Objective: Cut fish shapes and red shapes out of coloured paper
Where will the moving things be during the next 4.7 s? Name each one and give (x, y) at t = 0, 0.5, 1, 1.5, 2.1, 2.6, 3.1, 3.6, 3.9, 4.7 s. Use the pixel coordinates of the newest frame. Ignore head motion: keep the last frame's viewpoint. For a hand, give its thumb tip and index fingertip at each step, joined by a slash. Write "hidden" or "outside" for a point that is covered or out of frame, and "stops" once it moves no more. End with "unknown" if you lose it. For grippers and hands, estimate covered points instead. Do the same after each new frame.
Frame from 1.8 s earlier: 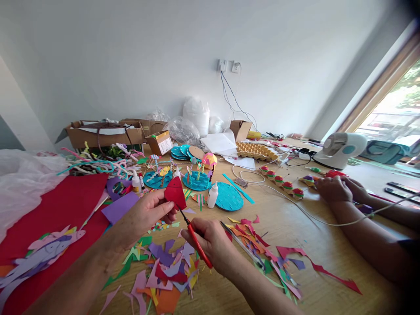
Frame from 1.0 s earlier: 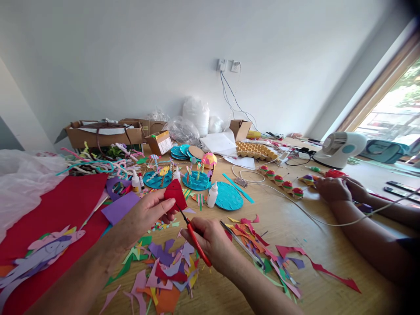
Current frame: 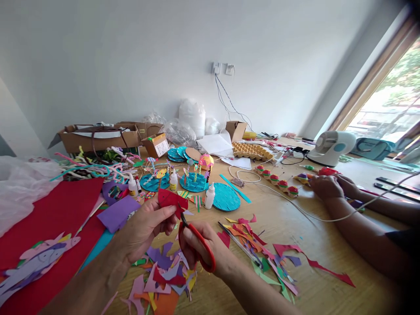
left hand: (181, 207)/(174, 212) (184, 209)/(174, 213) (181, 208)/(174, 217) (183, 207)/(174, 219) (180, 207)/(174, 215) (178, 208)/(169, 221) (177, 208)/(171, 220) (178, 206)/(171, 218) stops

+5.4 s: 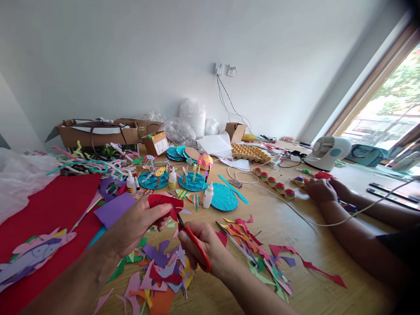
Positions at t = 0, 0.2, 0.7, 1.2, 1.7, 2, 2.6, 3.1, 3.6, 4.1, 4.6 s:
small red paper piece: (167, 202) (167, 202) (166, 203) (167, 204) (167, 209) (173, 211) (177, 212) (178, 213) (180, 213) (180, 212) (176, 214)
left hand: (175, 206)/(169, 217) (175, 206)/(168, 216) (174, 206)/(165, 219) (175, 207)/(166, 218) (175, 201)/(169, 207) (177, 205)/(172, 208) (181, 205)/(176, 213) (182, 208)/(177, 216) stops
right hand: (170, 232)/(183, 247) (169, 234)/(181, 248) (168, 235)/(184, 250) (168, 236)/(185, 249) (167, 236)/(182, 250) (176, 227)/(183, 254) (180, 226)/(180, 251) (180, 226)/(182, 251) (181, 225)/(181, 249) (182, 225)/(181, 250) (177, 227)/(183, 250)

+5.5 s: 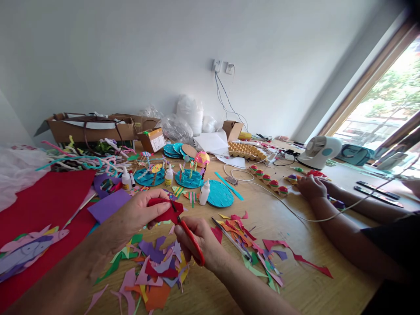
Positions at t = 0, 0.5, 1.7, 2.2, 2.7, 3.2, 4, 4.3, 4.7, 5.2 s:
red-handled scissors: (186, 232) (186, 231) (185, 231) (184, 231) (184, 232) (183, 235) (181, 245) (194, 218) stops
small red paper piece: (168, 212) (168, 211) (166, 209) (165, 211) (163, 211) (159, 213) (147, 213) (156, 221) (171, 226) (167, 209)
left hand: (174, 203)/(170, 210) (175, 202)/(173, 207) (174, 203)/(171, 207) (176, 203)/(171, 209) (175, 205)/(171, 210) (172, 207)/(167, 213) (160, 214)/(151, 218) (166, 222)/(163, 230) (174, 230)/(180, 222) (181, 208)/(179, 212)
right hand: (171, 227)/(180, 242) (174, 225)/(178, 244) (166, 228)/(180, 240) (170, 227)/(177, 242) (166, 230)/(181, 242) (162, 235)/(181, 245) (179, 246)/(183, 269) (171, 233)/(181, 221) (175, 227)/(186, 218) (176, 218)/(183, 221)

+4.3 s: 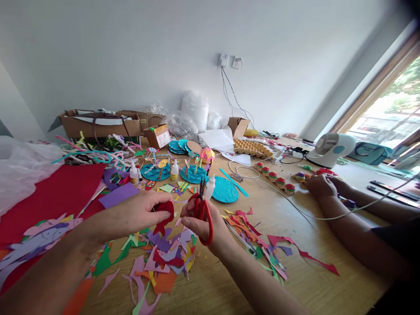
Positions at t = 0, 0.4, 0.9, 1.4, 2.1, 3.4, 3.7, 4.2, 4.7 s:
red-handled scissors: (201, 210) (202, 207) (201, 208) (189, 222) stops
small red paper piece: (164, 213) (177, 217) (174, 201) (170, 190) (171, 189) (169, 190) (168, 190) (170, 191) (169, 194)
left hand: (173, 213)/(170, 221) (181, 221)/(186, 214) (187, 201)/(186, 204) (181, 192)/(178, 193) (181, 191)/(178, 194) (180, 192)/(177, 194) (180, 193)/(175, 198) (181, 193)/(176, 198) (182, 192)/(180, 195)
right hand: (179, 223)/(188, 213) (182, 218)/(192, 210) (183, 210)/(190, 213) (173, 220)/(185, 233) (172, 221)/(187, 234) stops

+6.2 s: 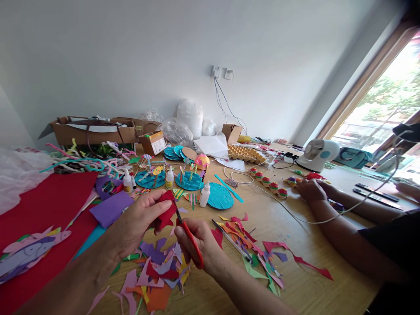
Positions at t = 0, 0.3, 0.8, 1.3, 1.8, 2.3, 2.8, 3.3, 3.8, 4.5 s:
small red paper piece: (166, 209) (166, 209) (165, 210) (164, 212) (165, 214) (164, 213) (163, 214) (163, 216) (164, 219) (162, 222)
left hand: (177, 201)/(171, 208) (176, 200)/(171, 208) (176, 202)/(170, 210) (175, 201)/(171, 210) (175, 203)/(171, 213) (177, 204)/(169, 214) (177, 201)/(167, 211) (179, 205)/(172, 212) (179, 204)/(175, 213) (177, 209)/(173, 217)

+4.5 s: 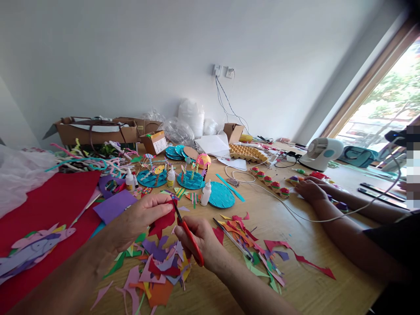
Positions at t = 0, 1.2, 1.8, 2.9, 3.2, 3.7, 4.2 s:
red-handled scissors: (185, 230) (185, 234) (184, 237) (191, 218) (194, 214) (198, 209) (200, 206)
small red paper piece: (163, 220) (150, 228) (146, 232) (167, 215) (179, 217) (178, 220) (175, 219)
left hand: (178, 207)/(174, 215) (172, 217)/(162, 226) (166, 224)/(154, 232) (171, 219)/(172, 222) (175, 225)/(181, 221) (178, 222)/(179, 221) (176, 210)/(174, 218)
right hand: (167, 228)/(181, 240) (167, 238)/(185, 247) (164, 247)/(189, 250) (172, 227)/(180, 218) (173, 226)/(184, 216) (179, 219)/(188, 213) (184, 217)/(190, 212)

